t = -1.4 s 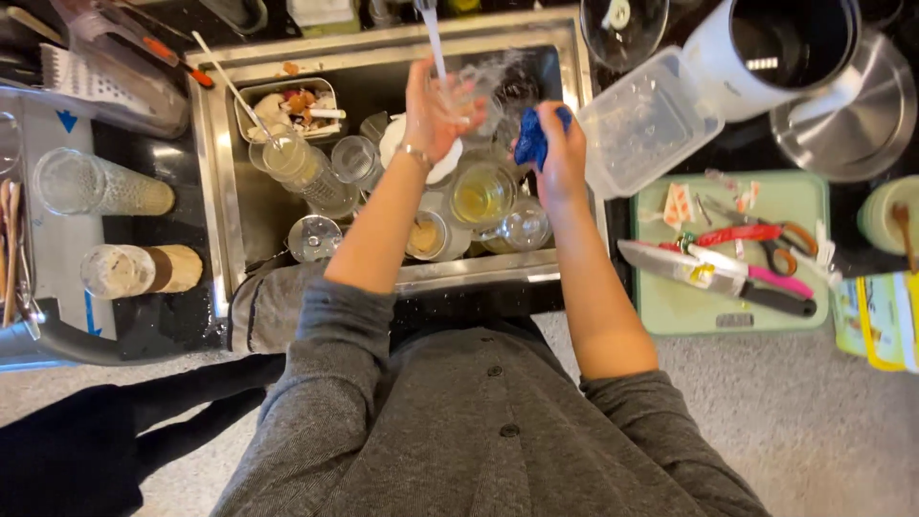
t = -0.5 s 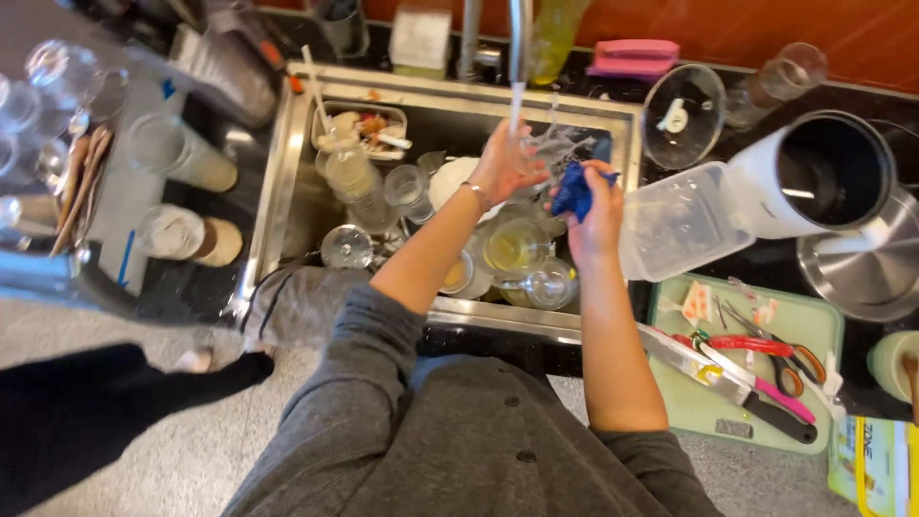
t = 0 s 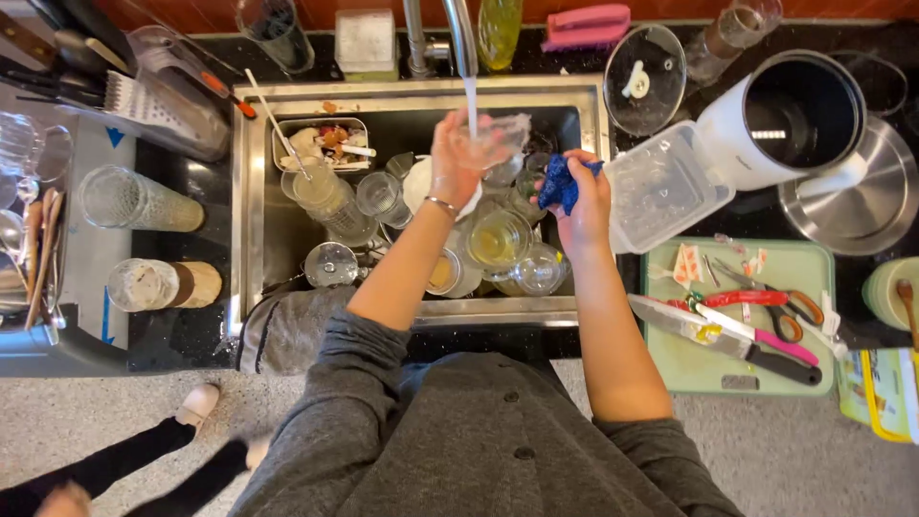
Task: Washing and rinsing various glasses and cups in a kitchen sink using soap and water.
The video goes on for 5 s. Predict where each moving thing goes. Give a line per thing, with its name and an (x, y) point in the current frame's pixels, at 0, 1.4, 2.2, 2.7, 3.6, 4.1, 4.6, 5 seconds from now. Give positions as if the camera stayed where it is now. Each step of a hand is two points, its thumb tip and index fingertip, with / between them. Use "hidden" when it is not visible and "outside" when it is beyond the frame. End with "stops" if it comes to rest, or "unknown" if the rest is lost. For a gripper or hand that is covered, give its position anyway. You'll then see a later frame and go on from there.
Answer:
blue scrubbing sponge: (561, 182) (341, 202) (52, 204) (320, 196) (347, 201) (456, 226) (477, 221) (473, 210)
small clear glass: (497, 138) (149, 229) outside outside hidden hidden hidden hidden
tall glass with brown band: (165, 284) (165, 284) (165, 284) (165, 284) (104, 275) (434, 129) (367, 129) (396, 125)
left hand: (452, 117)/(476, 114) (142, 194)/(162, 172) outside (54, 384)/(63, 330) (132, 269)/(37, 246) (432, 159)/(422, 90) (386, 153)/(357, 91) (411, 154)/(377, 97)
right hand: (575, 164)/(570, 158) (339, 170)/(332, 165) (33, 160)/(22, 156) (324, 181)/(316, 164) (357, 178)/(346, 171) (482, 205)/(472, 196) (503, 198)/(488, 192) (498, 189)/(483, 187)

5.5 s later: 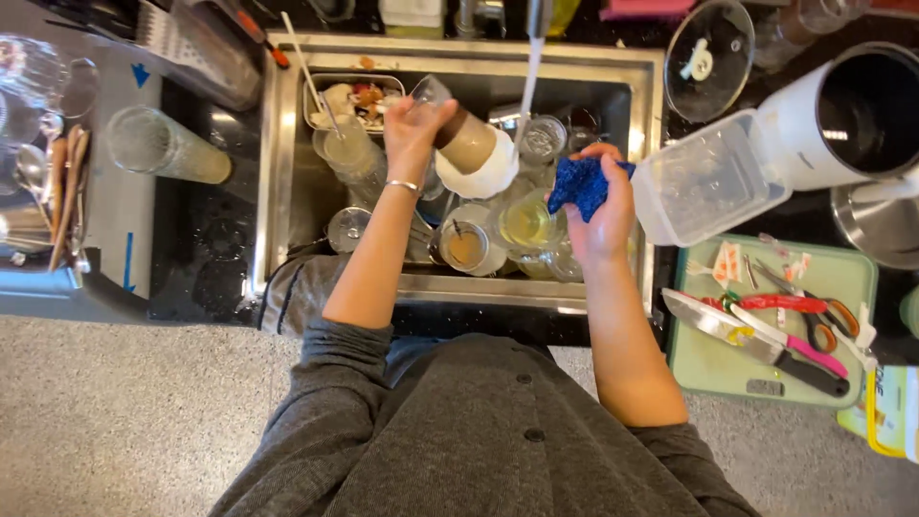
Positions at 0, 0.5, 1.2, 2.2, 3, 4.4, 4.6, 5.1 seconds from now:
blue scrubbing sponge: (582, 185) (521, 182) (457, 177) (457, 209) (456, 179) (452, 187) (450, 167) (471, 156)
tall glass with brown band: (457, 129) (408, 128) (421, 179) (421, 199) (438, 197) (417, 184) (429, 173) (428, 171)
left hand: (449, 115)/(419, 109) (369, 98)/(418, 101) (447, 203)/(436, 140) (437, 229)/(451, 191) (421, 159)/(447, 176) (380, 153)/(404, 146) (392, 158)/(423, 173) (391, 171)/(398, 154)
right hand: (611, 160)/(594, 154) (549, 159)/(532, 151) (460, 148)/(464, 159) (442, 224)/(453, 207) (452, 161)/(457, 175) (445, 164)/(455, 192) (454, 154)/(469, 160) (490, 113)/(500, 146)

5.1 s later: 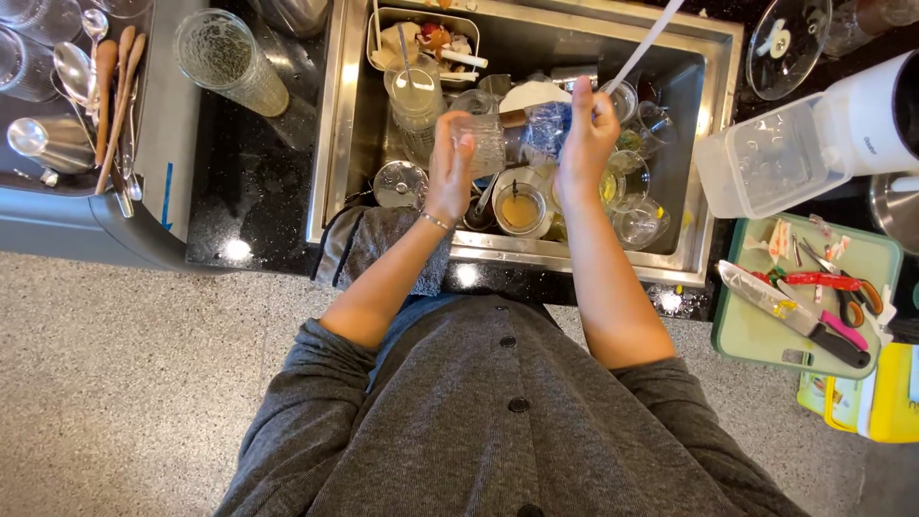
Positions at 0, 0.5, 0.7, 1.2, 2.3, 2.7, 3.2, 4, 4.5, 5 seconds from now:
blue scrubbing sponge: (547, 129) (529, 132) (541, 146) (481, 171) (473, 180) (489, 168) (471, 181) (534, 110) outside outside
tall glass with brown band: (511, 138) (486, 132) (499, 145) (505, 177) (501, 187) (497, 177) (497, 186) (450, 125) (449, 132) (573, 127)
left hand: (463, 134)/(465, 117) (432, 113)/(457, 141) (450, 113)/(474, 143) (494, 119)/(503, 142) (513, 123)/(508, 123) (505, 144)/(512, 128) (500, 132)/(506, 137) (404, 113)/(438, 111) (402, 133)/(434, 126) (583, 87)/(566, 67)
right hand: (581, 86)/(577, 122) (544, 139)/(533, 136) (556, 130)/(553, 132) (507, 224)/(509, 178) (467, 243)/(483, 183) (475, 224)/(477, 197) (485, 237)/(494, 188) (550, 93)/(550, 90) (555, 22)/(541, 25) (614, 88)/(564, 98)

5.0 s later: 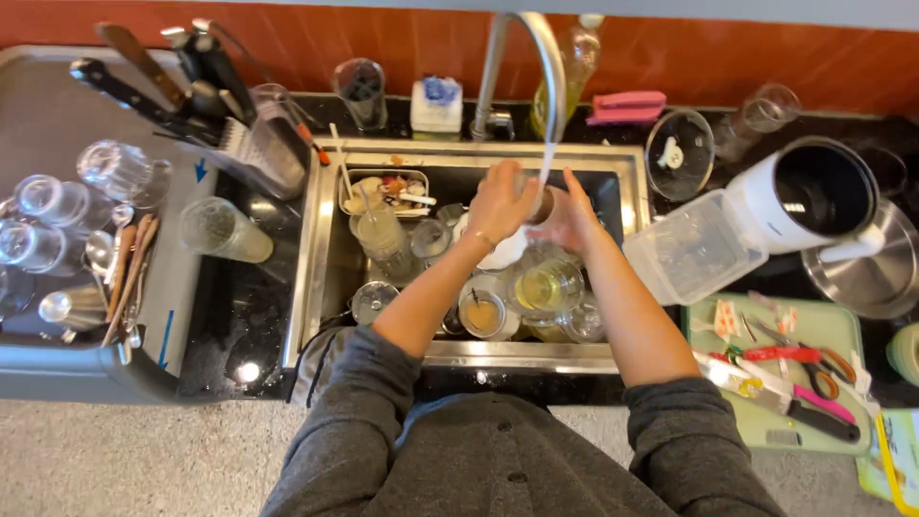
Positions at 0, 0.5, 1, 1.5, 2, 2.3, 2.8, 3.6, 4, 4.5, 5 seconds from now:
tall glass with brown band: (534, 205) (522, 198) (496, 210) (498, 194) (525, 186) (507, 184) (496, 188) (500, 184) (544, 190) (530, 194) (546, 166)
left hand: (532, 174)/(515, 161) (485, 176)/(498, 189) (487, 230)/(483, 207) (502, 228)/(487, 185) (471, 174)/(476, 176) (482, 177)/(506, 186) (492, 191)/(471, 173) (471, 178)/(473, 178) (469, 185)/(478, 176) (507, 173)/(510, 170) unknown
right hand: (562, 169)/(524, 182) (534, 166)/(533, 164) (508, 170)/(506, 183) (491, 188)/(509, 169) (507, 190)/(522, 161) (500, 188)/(515, 159) (511, 164)/(510, 183) (497, 173)/(512, 181) (529, 190)/(545, 184) (542, 162)/(549, 187) (570, 148)/(543, 142)

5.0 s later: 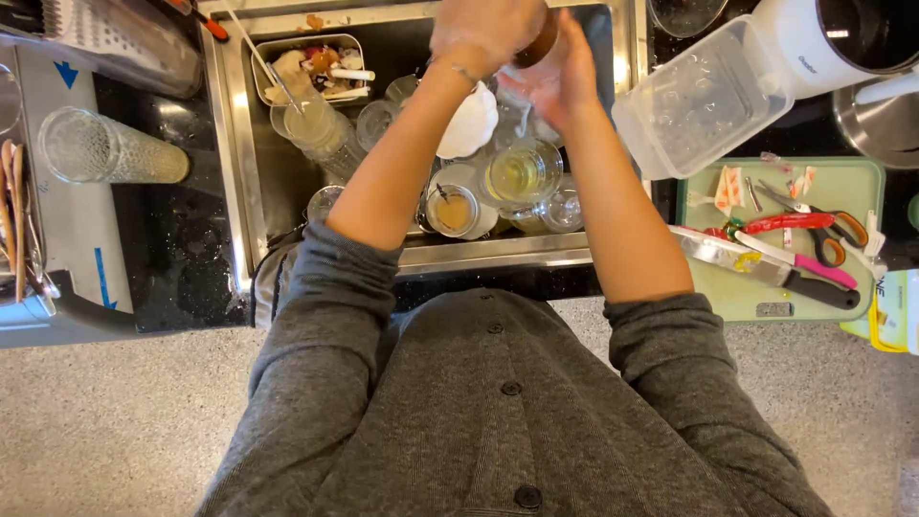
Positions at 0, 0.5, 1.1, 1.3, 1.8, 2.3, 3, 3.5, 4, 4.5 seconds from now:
tall glass with brown band: (531, 43) (449, 83) (521, 24) (491, 58) (442, 66) (461, 53) (537, 39) (503, 72) (555, 43) (485, 57)
right hand: (561, 12)/(527, 8) (449, 40)/(454, 42) (554, 6)/(546, 24) (490, 9)/outside (457, 0)/outside (462, 5)/(466, 36) (497, 40)/(523, 37) (496, 51)/(512, 48) outside/(548, 4) outside/(496, 15)

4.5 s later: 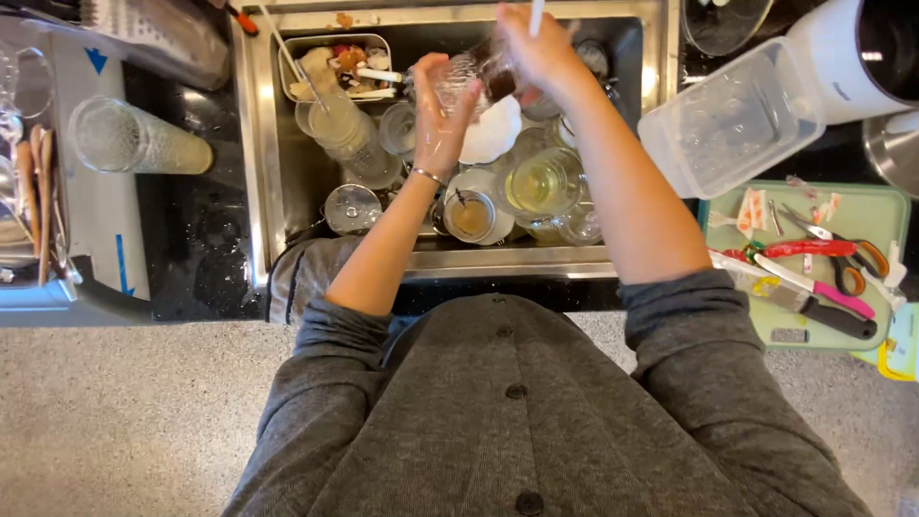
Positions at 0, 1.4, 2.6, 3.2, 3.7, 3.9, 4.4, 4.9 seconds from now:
tall glass with brown band: (485, 79) (409, 114) (347, 125) (339, 121) (328, 138) (358, 141) (296, 139) (182, 215)
smooth clear drinking glass: (543, 182) (544, 127) (483, 77) (495, 70) (481, 56) (537, 52) (485, 94) (415, 126)
left hand: (468, 83)/(445, 63) (416, 121)/(368, 69) (316, 122)/(294, 99) (313, 117)/(273, 85) (283, 136)/(269, 124) (335, 128)/(293, 106) (349, 159)/(254, 96) (246, 222)/(116, 193)
right hand: (497, 9)/(499, 35) (534, 162)/(558, 76) (479, 53)/(498, 32) (523, 27)/(520, 36) (505, 15)/(516, 16) (517, 35)/outside (531, 71)/(469, 90) (473, 113)/(414, 116)

